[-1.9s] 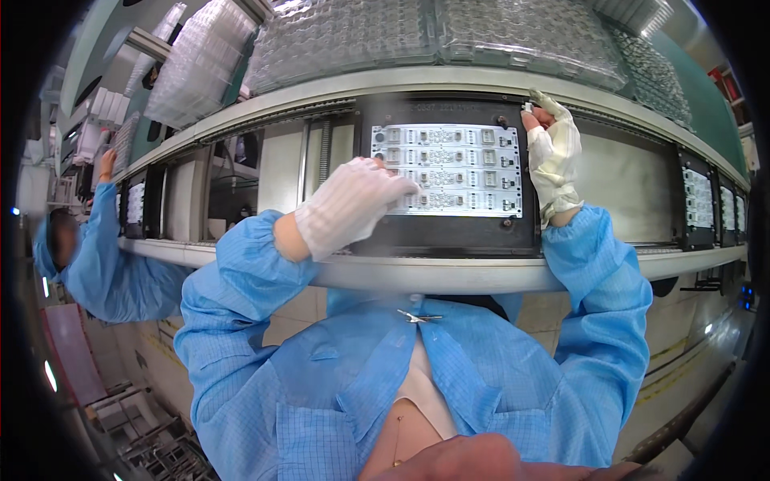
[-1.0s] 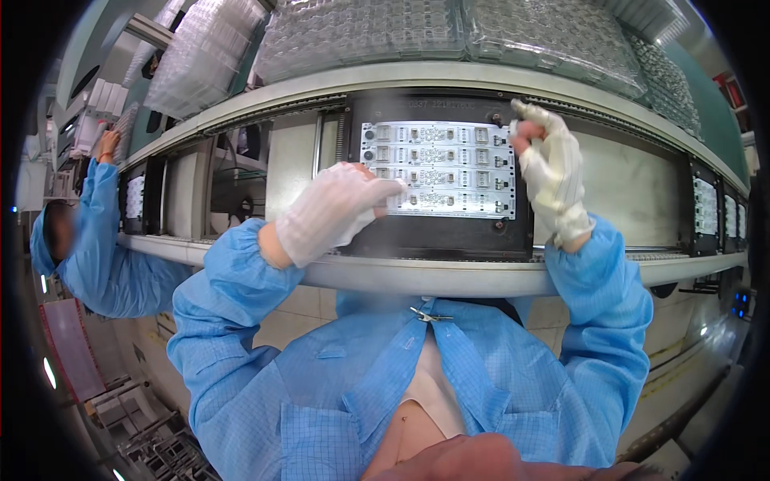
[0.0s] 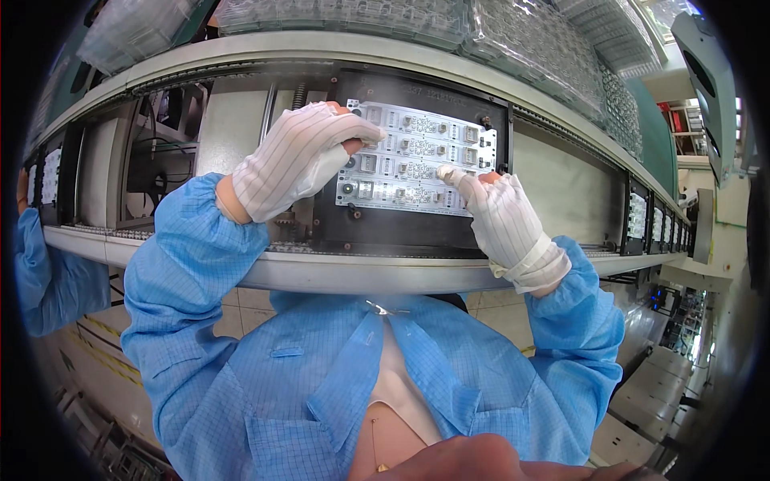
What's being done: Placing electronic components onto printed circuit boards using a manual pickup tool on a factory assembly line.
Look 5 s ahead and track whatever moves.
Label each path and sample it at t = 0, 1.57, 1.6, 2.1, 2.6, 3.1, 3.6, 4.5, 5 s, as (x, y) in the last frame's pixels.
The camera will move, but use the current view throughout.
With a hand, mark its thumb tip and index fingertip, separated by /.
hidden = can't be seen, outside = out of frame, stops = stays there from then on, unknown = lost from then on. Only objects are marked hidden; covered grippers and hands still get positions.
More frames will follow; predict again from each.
black carrier pallet with white circuit board panel: (416, 159) (416, 159) (416, 159) (416, 159) (416, 159) (416, 159) (416, 159) (459, 169) (487, 170)
left hand: (353, 146)/(370, 135) (384, 140)/(410, 126) (387, 141)/(407, 126) (395, 168)/(406, 153) (398, 192)/(411, 180) (401, 197)/(419, 186) (369, 143)/(400, 137) (362, 136)/(385, 112) (384, 135)/(403, 118)
right hand: (477, 205)/(447, 173) (475, 155)/(455, 125) (471, 155)/(452, 126) (470, 173)/(452, 147) (474, 202)/(457, 168) (487, 207)/(473, 179) (496, 94)/(470, 62) (508, 146)/(486, 103) (474, 107)/(448, 58)

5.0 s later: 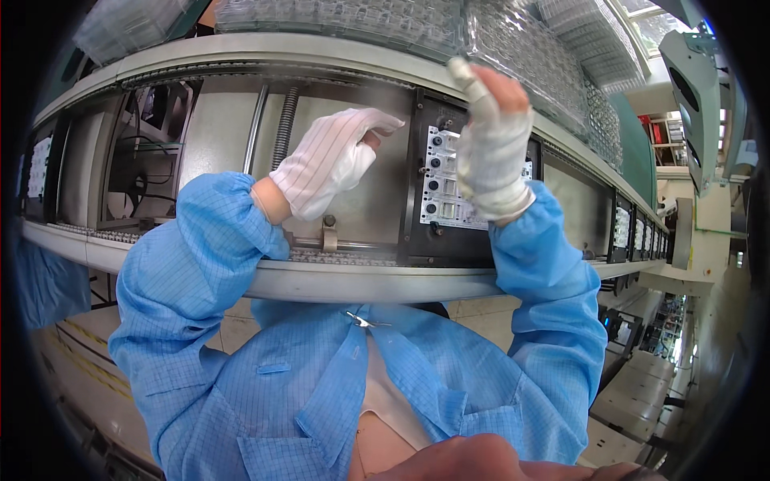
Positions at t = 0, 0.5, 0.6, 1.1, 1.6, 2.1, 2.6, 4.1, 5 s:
black carrier pallet with white circuit board panel: (474, 180) (479, 186) (479, 186) (472, 184) (457, 180) (457, 184) (572, 208) stops
black carrier pallet with white circuit board panel: (40, 168) (40, 168) (40, 168) (40, 168) (40, 168) (40, 168) (40, 168) (146, 150) (351, 164)
left hand: (372, 143)/(392, 127) (375, 153)/(393, 143) (377, 154)/(396, 143) (417, 178)/(416, 156) (410, 170)/(413, 160) (387, 166)/(402, 133) (389, 158)/(387, 148) (214, 208)/(208, 193) outside
right hand: (464, 118)/(442, 69) (445, 90)/(412, 60) (454, 77)/(421, 44) (531, 104)/(535, 63) (530, 195)/(546, 172) (536, 193)/(544, 169) (411, 237)/(407, 215) (543, 61)/(544, 45) (528, 73)/(524, 41)

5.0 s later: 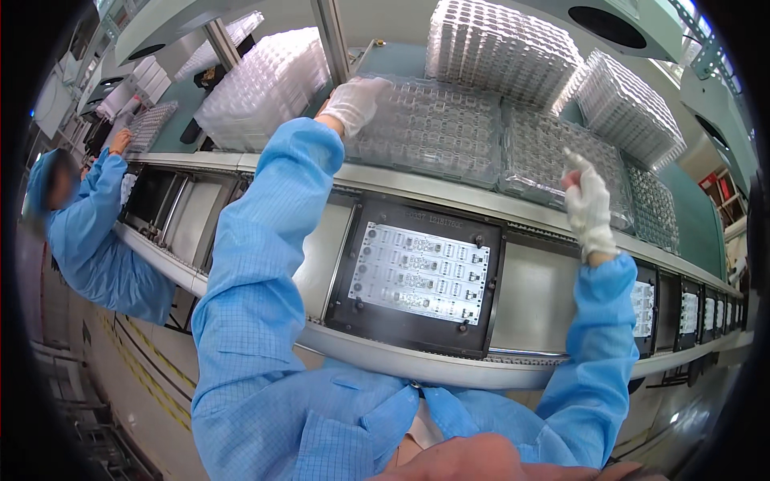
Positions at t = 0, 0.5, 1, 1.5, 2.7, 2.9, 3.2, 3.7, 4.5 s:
small white connector: hidden (510, 242) (502, 258) (500, 255) hidden hidden hidden hidden hidden
left hand: (374, 94)/(384, 82) (382, 116)/(407, 100) (393, 238)/(417, 227) (397, 240)/(419, 227) (389, 236)/(406, 224) (389, 235)/(405, 225) (383, 237)/(397, 226) (385, 101)/(401, 89) (379, 200)/(405, 180)
right hand: (578, 183)/(571, 152) (512, 248)/(520, 220) (504, 265)/(510, 234) (502, 265)/(505, 235) (482, 256)/(455, 224) (481, 256)/(458, 222) (478, 254)/(453, 222) (485, 259)/(465, 231) (607, 169)/(601, 153)

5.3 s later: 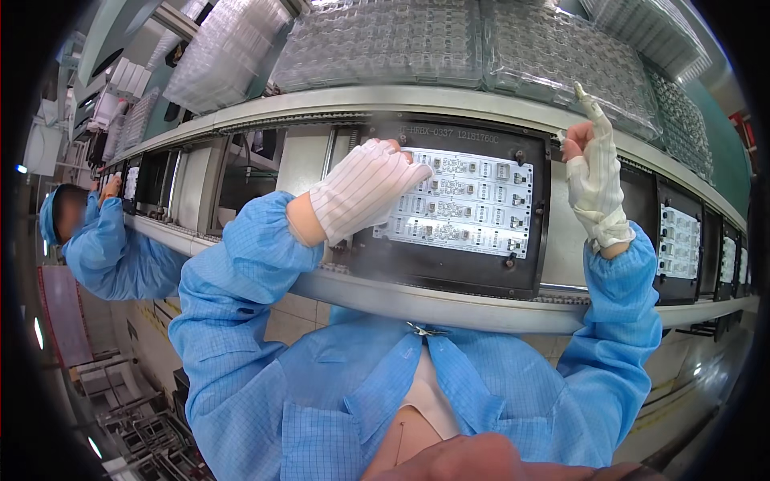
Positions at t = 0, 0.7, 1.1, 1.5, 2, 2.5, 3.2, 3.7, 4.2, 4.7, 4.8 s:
small white connector: (562, 136) (517, 163) hidden hidden hidden hidden hidden hidden hidden hidden hidden
small white connector: hidden hidden hidden hidden hidden hidden hidden (540, 137) (528, 132) (528, 138) (525, 140)
left hand: (397, 184)/(421, 173) (408, 181)/(434, 166) (399, 186)/(415, 175) (398, 186)/(410, 174) (392, 178)/(401, 161) (377, 13)/(385, 9) (395, 166)/(418, 145) (400, 208)/(421, 195) (384, 203)/(408, 183) (386, 206)/(412, 194) (389, 205)/(412, 192)
right hand: (573, 144)/(583, 92) (530, 178)/(524, 121) (524, 203)/(505, 149) (511, 200)/(478, 157) (508, 200)/(477, 169) (537, 173)/(522, 143) (636, 72)/(628, 44) (546, 148)/(550, 113) (525, 144)/(537, 122) (523, 151)/(536, 127) (526, 153)/(537, 127)

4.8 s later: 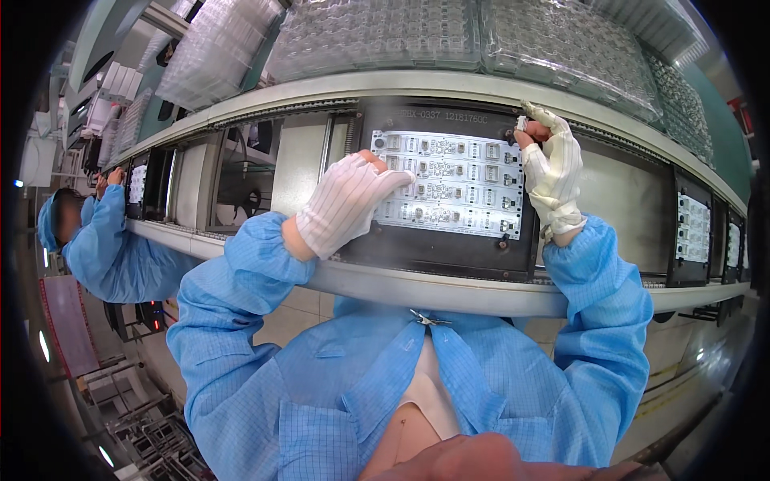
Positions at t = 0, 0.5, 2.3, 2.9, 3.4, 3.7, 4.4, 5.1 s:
small white connector: hidden hidden hidden hidden (479, 85) (432, 94) hidden hidden
left hand: (381, 193)/(405, 178) (383, 131)/(399, 111) outside (389, 210)/(408, 193) (350, 180)/(369, 164) (322, 178)/(339, 162) (384, 160)/(394, 150) (393, 134)/(403, 117)
right hand: (522, 137)/(534, 110) (525, 205)/(497, 158) (621, 55)/(611, 32) (570, 80)/(544, 40) (491, 98)/(474, 63) (444, 107)/(429, 75) (505, 159)/(484, 110) (531, 178)/(496, 146)

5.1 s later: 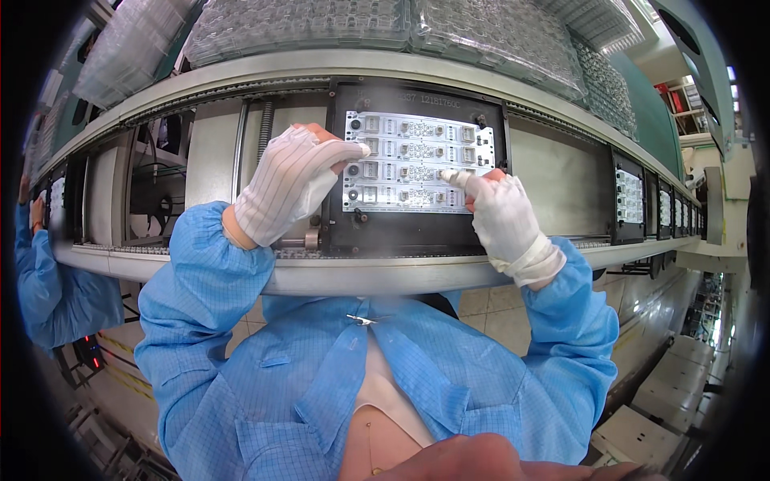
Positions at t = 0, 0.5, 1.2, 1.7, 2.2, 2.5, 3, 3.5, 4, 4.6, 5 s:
black carrier pallet with white circuit board panel: (419, 164) (419, 164) (419, 164) (419, 164) (419, 164) (419, 164) (419, 164) (419, 164) (505, 202) (544, 216) (543, 223)
left hand: (342, 165)/(357, 148) (369, 131)/(396, 115) (402, 184)/(422, 172) (412, 205)/(432, 194) (427, 230)/(453, 220) (424, 226)/(457, 216) (367, 179)/(414, 173) (375, 175)/(420, 165) (395, 193)/(418, 157) (424, 195)/(447, 157) (413, 210)/(441, 178)
right hand: (483, 206)/(452, 176) (467, 198)/(453, 176) (489, 173)/(468, 141) (499, 193)/(479, 165) (519, 222)/(496, 193) (526, 248)/(502, 225) (540, 120)/(519, 83) (560, 141)/(536, 97) (550, 178)/(529, 138) (516, 138)/(492, 83) (507, 107)/(473, 61)

